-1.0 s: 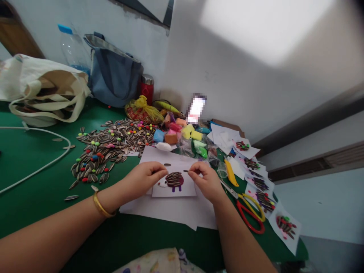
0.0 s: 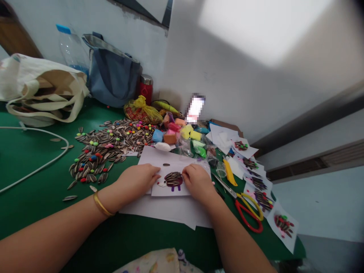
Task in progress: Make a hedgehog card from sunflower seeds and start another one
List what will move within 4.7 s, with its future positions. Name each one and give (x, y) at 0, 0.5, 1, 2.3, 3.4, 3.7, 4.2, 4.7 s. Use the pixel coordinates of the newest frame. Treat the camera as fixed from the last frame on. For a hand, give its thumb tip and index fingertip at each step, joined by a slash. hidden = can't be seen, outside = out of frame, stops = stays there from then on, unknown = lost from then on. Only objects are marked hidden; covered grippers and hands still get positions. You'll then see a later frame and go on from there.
handful of sunflower seeds: hidden hidden hidden hidden hidden hidden (154, 176) (158, 191)
striped sunflower seed: hidden hidden hidden (173, 178) (182, 177) (181, 177) hidden hidden
left hand: (159, 176)/(159, 173) (159, 176)/(159, 173) (163, 162)/(166, 167) (173, 176)/(169, 186) (159, 173)/(161, 173) (160, 174)/(162, 172) (162, 159)/(170, 167) (169, 165)/(176, 190)
right hand: (185, 174)/(183, 176) (184, 174)/(182, 176) (187, 170)/(183, 170) (179, 179)/(177, 179) (186, 177)/(184, 179) (185, 177)/(183, 179) (186, 174)/(183, 173) (168, 189)/(162, 185)

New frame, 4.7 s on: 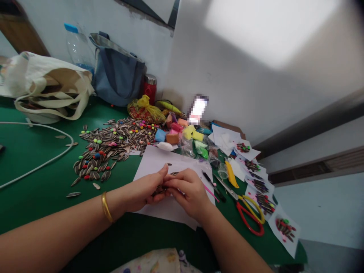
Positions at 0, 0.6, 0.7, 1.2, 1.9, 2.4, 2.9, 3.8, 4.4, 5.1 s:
handful of sunflower seeds: (160, 190) hidden hidden hidden (157, 188) (157, 191) (158, 198) hidden hidden hidden
striped sunflower seed: hidden hidden hidden hidden hidden hidden hidden (173, 181) (187, 178) (181, 180)
left hand: (172, 165)/(178, 189) (177, 179)/(171, 188) (177, 183)/(170, 187) (174, 177)/(169, 180) (169, 163)/(175, 182) (169, 162)/(177, 188) (170, 165)/(172, 193) (175, 177)/(169, 180) (170, 176)/(167, 174) (161, 190)/(165, 173)
right hand: (171, 188)/(164, 184) (179, 182)/(173, 183) (179, 183)/(172, 182) (176, 183)/(174, 180) (175, 186)/(170, 182) (173, 189)/(166, 185) (166, 193)/(162, 194) (177, 184)/(174, 182) (191, 177)/(190, 180) (185, 179)/(185, 182)

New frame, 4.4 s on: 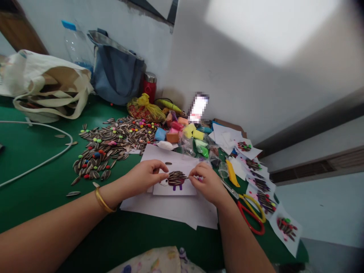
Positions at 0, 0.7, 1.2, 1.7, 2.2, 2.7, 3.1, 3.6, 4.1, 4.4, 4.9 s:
handful of sunflower seeds: hidden hidden hidden (157, 179) (161, 186) (161, 193) hidden hidden hidden hidden hidden
striped sunflower seed: hidden hidden hidden hidden hidden hidden (174, 180) (188, 179) (183, 182) stops
left hand: (170, 175)/(168, 173) (161, 189)/(165, 172) (164, 186)/(166, 170) (154, 156)/(167, 162) (158, 158)/(176, 166) (177, 174)/(175, 181) (177, 175)/(169, 183) (171, 186)/(169, 169) (163, 193)/(166, 172) stops
right hand: (192, 176)/(190, 179) (186, 178)/(185, 181) (185, 178)/(184, 180) (173, 187)/(172, 181) (164, 188)/(160, 185) (178, 180)/(172, 183) (176, 182)/(174, 180) (193, 178)/(193, 181) (187, 180)/(186, 183) (185, 181)/(185, 184) (184, 182)/(183, 183)

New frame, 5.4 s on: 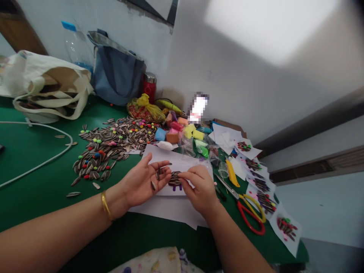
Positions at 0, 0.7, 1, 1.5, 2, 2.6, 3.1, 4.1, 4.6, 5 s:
handful of sunflower seeds: (156, 178) (157, 187) (154, 195) hidden hidden hidden hidden (159, 189) hidden hidden
striped sunflower seed: hidden (173, 177) (174, 182) (175, 182) (192, 176) (186, 179) (185, 179) hidden hidden hidden
left hand: (153, 155)/(167, 162) (169, 169)/(175, 167) (176, 180)/(176, 176) (177, 179)/(168, 185) (172, 178)/(170, 168) (163, 192)/(166, 173) (163, 192)/(165, 174) (156, 156)/(175, 164) (178, 180)/(174, 185) (176, 176)/(171, 181)
right hand: (182, 178)/(178, 176) (179, 179)/(174, 174) (176, 184)/(174, 181) (177, 183)/(175, 182) (196, 176)/(195, 177) (189, 180)/(188, 182) (186, 179)/(186, 181) (168, 187)/(165, 181) (182, 177)/(177, 178) (178, 181)/(175, 179)

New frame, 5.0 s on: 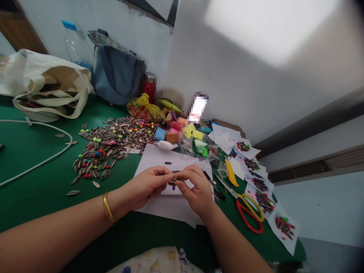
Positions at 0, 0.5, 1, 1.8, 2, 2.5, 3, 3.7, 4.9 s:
left hand: (176, 175)/(171, 181) (178, 181)/(175, 183) (173, 174)/(173, 181) (163, 188)/(164, 175) (163, 188)/(165, 175) (167, 182)/(166, 172) (165, 187)/(169, 187) (162, 189)/(165, 188) (163, 193)/(165, 191)
right hand: (177, 181)/(175, 178) (176, 182)/(171, 178) (181, 178)/(180, 179) (177, 185)/(178, 186) (176, 184)/(177, 186) (177, 185)/(179, 184) (182, 180)/(178, 180) (180, 180)/(177, 180) (177, 181)/(176, 183)

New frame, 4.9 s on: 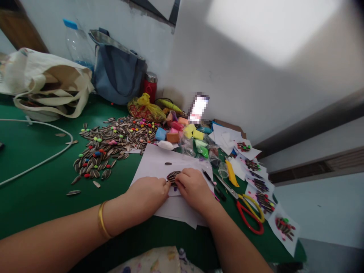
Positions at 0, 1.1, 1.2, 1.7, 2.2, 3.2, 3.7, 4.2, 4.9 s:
left hand: (164, 193)/(165, 191) (166, 195)/(167, 191) (166, 195)/(166, 191) (168, 198)/(166, 195) stops

